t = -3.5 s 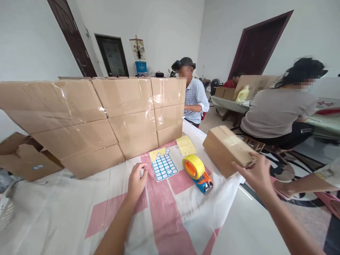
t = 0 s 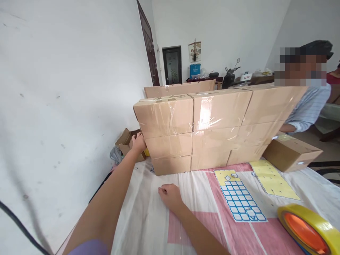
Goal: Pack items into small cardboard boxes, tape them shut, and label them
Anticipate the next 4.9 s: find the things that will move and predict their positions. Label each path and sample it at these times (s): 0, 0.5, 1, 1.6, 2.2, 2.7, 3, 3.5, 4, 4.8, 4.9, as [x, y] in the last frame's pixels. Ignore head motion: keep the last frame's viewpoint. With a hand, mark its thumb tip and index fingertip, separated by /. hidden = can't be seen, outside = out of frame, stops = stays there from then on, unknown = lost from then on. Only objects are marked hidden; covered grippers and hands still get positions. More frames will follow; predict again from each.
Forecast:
small cardboard box with worn flaps: hidden [131, 147] [111, 203] [189, 207] [186, 208] [185, 209] [176, 213] [181, 195] [196, 201] [210, 218] [210, 217]
white Super Meal pouch: [116, 154] [116, 154] [116, 154] [116, 154] [119, 147] [100, 157] [175, 190] [182, 194] [192, 195] hidden hidden
right hand: [162, 189]/[168, 195] [161, 188]/[168, 193] [145, 214]/[151, 173] [221, 241]/[223, 225] unknown

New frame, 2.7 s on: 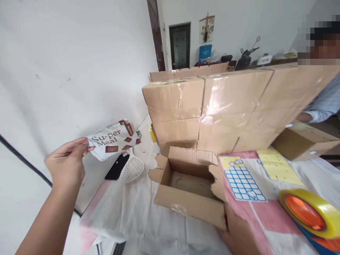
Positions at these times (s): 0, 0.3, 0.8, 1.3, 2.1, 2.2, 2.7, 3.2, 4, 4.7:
small cardboard box with worn flaps: [190, 188] [182, 191] [191, 178] [205, 185] [217, 197] [216, 196] [214, 192] [211, 182] stops
white Super Meal pouch: [113, 138] [185, 170] [189, 175] [197, 176] hidden hidden hidden hidden hidden hidden
left hand: [91, 140]/[87, 138] [157, 159]/[155, 159] [168, 171]/[168, 165] [183, 196]/[178, 182] [206, 195]/[205, 182] [212, 197]/[207, 181] [211, 200]/[206, 181] [216, 200]/[208, 178] [213, 202]/[208, 183] [211, 201]/[206, 183]
right hand: [221, 220]/[218, 212] [220, 217]/[217, 202] [224, 220]/[220, 207] [227, 176]/[219, 163] [244, 186]/[237, 179] [244, 188]/[237, 179] [243, 187]/[239, 172] [243, 183]/[232, 165] [239, 184]/[228, 165] [243, 182]/[236, 165]

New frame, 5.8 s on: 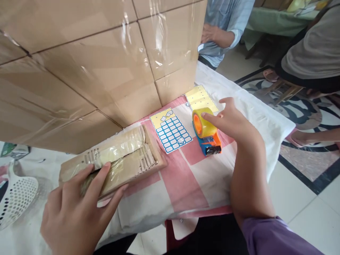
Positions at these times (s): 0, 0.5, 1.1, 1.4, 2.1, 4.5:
small cardboard box with worn flaps: [113, 164] [104, 167] stops
tape dispenser with yellow roll: [206, 130] [205, 129] [204, 118] [202, 127] [193, 124] [197, 127]
right hand: [200, 115]/[213, 103] [202, 107]/[200, 96] [198, 105]/[201, 80] [205, 100]/[196, 85] [198, 100]/[194, 103] [185, 115]/[194, 120]

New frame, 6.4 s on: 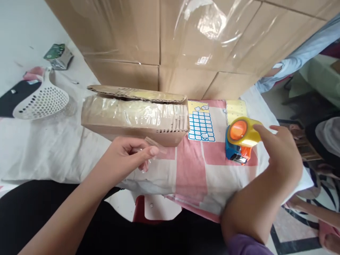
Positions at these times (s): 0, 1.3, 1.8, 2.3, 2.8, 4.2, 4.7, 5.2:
small cardboard box with worn flaps: [137, 115] [137, 115] [144, 118] [144, 116] [145, 118] [149, 109] stops
strip of clear tape: [150, 152] [125, 160] [108, 103] [113, 98] [107, 101] [84, 192] [130, 97] [136, 101]
left hand: [157, 149]/[152, 160] [77, 129]/[89, 134] [114, 124]/[107, 100] [120, 131]/[120, 105] [121, 131]/[121, 101] [131, 124]/[129, 102] [129, 127]/[133, 104] [128, 131]/[141, 118]

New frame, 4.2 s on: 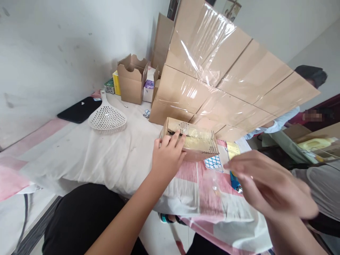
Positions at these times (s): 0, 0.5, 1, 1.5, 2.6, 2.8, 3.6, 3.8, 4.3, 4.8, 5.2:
sheet of blue-bordered labels: [214, 162] [214, 162] [214, 162] [214, 162] [211, 156] [213, 158] [218, 170] [216, 170] [213, 173] [214, 168] [210, 170]
strip of clear tape: [217, 181] [191, 134] [191, 136] [192, 137] hidden hidden hidden hidden hidden hidden hidden
small blue-bordered label sticker: hidden hidden hidden hidden hidden hidden hidden hidden [216, 162] [220, 164] [228, 157]
left hand: [184, 149]/[185, 135] [182, 151]/[190, 137] [180, 153]/[191, 146] [184, 158]/[191, 148] [198, 141]/[205, 132] [215, 166]/[223, 164] [219, 164]/[218, 157] [217, 165]/[216, 158] [214, 163]/[213, 162] [222, 164]/[220, 166] [222, 157]/[224, 152]
right hand: [242, 181]/[233, 177] [190, 124]/[191, 124] [189, 126]/[189, 116] [215, 136]/[214, 139] [213, 157]/[217, 148] [217, 157]/[217, 148] [223, 158]/[224, 163] [221, 160]/[225, 164] [221, 163]/[222, 165] [223, 160]/[219, 162] [234, 157]/[230, 155]

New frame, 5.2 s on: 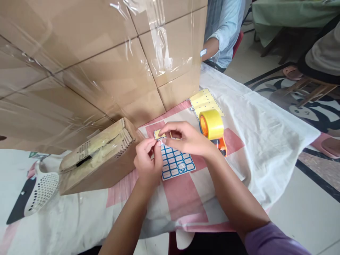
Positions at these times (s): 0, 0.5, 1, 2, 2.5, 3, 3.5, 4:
small cardboard box with worn flaps: [101, 157] [109, 151] [109, 152] [108, 159] [112, 157] [113, 156] [114, 156] [108, 157]
small blue-bordered label sticker: [161, 140] [158, 136] [152, 145] [148, 149] [149, 153] stops
left hand: [158, 144]/[153, 139] [112, 159]/[98, 143] [109, 161]/[86, 142] [105, 181]/[111, 171] [62, 177]/[64, 158] unknown
right hand: [165, 137]/[160, 137] [159, 135]/[157, 137] [154, 144]/[149, 132] [152, 147]/[149, 142] [154, 150]/[151, 152] [153, 154]/[152, 153] [152, 152]/[152, 152] [150, 150]/[151, 151]

